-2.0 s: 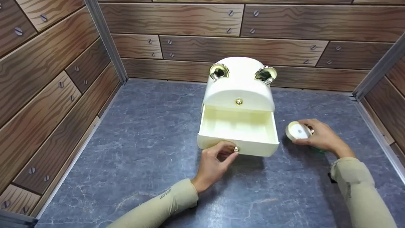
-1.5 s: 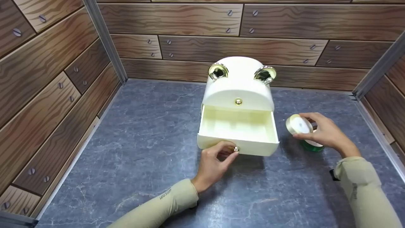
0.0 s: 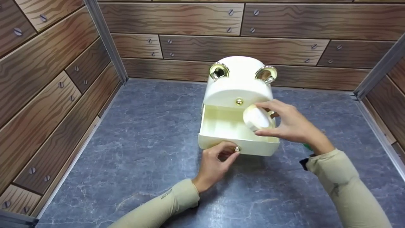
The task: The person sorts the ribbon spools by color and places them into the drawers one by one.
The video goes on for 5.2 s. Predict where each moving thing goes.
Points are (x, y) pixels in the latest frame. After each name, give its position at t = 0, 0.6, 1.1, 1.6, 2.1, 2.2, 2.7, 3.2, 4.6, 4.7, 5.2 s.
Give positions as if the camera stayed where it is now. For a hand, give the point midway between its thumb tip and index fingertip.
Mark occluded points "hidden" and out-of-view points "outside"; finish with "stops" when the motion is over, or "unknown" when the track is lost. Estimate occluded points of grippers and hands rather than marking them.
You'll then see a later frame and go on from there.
pale yellow ribbon spool: (256, 118) (243, 123) (239, 126) (238, 128) (236, 128) (235, 127) (233, 125) (232, 125) (232, 119) stops
left hand: (244, 152) (244, 152) (244, 153) (244, 153) (244, 153) (244, 152) (244, 153) (244, 153) (244, 150) (244, 148) (243, 142)
right hand: (260, 122) (246, 127) (241, 129) (243, 134) (243, 134) (243, 133) (244, 132) (246, 131) (264, 83) stops

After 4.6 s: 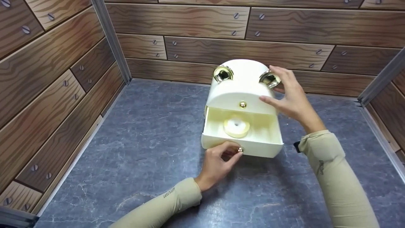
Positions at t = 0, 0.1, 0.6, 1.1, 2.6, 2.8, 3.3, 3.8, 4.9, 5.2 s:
cream rectangular drawer with gold knob: (242, 144) (242, 144) (241, 138) (241, 132) (240, 123) (240, 122) stops
left hand: (246, 153) (246, 152) (246, 146) (246, 139) (246, 127) (245, 126) (246, 125) (246, 124) (242, 128) (240, 137)

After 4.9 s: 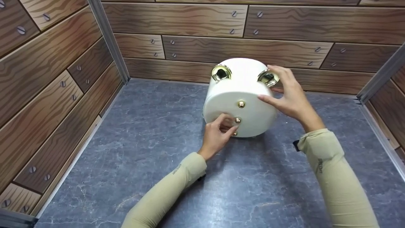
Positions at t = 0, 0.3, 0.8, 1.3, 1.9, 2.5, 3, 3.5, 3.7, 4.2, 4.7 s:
cream curved-bottom drawer with gold knob: (238, 132) (238, 132) (237, 132) (237, 132) (237, 133) (236, 139) (236, 144) (236, 148) stops
left hand: (241, 127) (239, 137) (242, 137) (242, 136) (242, 139) (241, 146) (242, 152) (242, 156) stops

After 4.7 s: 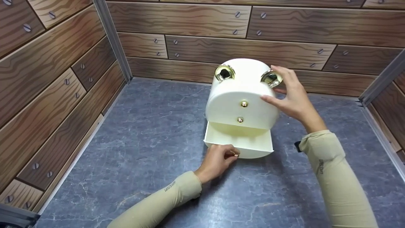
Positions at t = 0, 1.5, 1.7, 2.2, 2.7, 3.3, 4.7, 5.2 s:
green ribbon spool: hidden (317, 145) (317, 145) (316, 144) (316, 143) (307, 136) (272, 141) (262, 139)
right hand: (270, 86) (322, 137) (320, 142) (316, 145) (317, 144) (306, 138) (272, 145) (264, 143)

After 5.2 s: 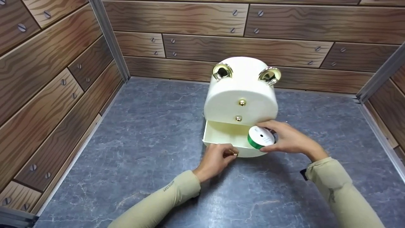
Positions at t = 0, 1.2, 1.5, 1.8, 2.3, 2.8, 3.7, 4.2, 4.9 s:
green ribbon spool: (261, 137) (253, 140) (251, 140) (250, 140) (247, 141) (240, 136) stops
right hand: (262, 141) (254, 144) (252, 145) (251, 145) (250, 148) (249, 145) (257, 131) (274, 90) (268, 87)

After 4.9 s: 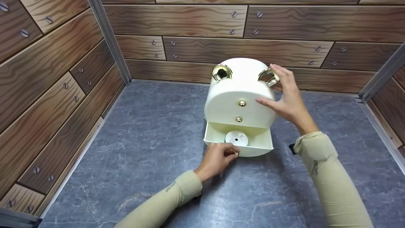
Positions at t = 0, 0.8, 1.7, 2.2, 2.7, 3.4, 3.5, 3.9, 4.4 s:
cream curved-bottom drawer with gold knob: (239, 149) (238, 145) (238, 138) (238, 136) (238, 133) stops
left hand: (243, 156) (242, 151) (242, 145) (243, 141) (243, 139) (243, 137) stops

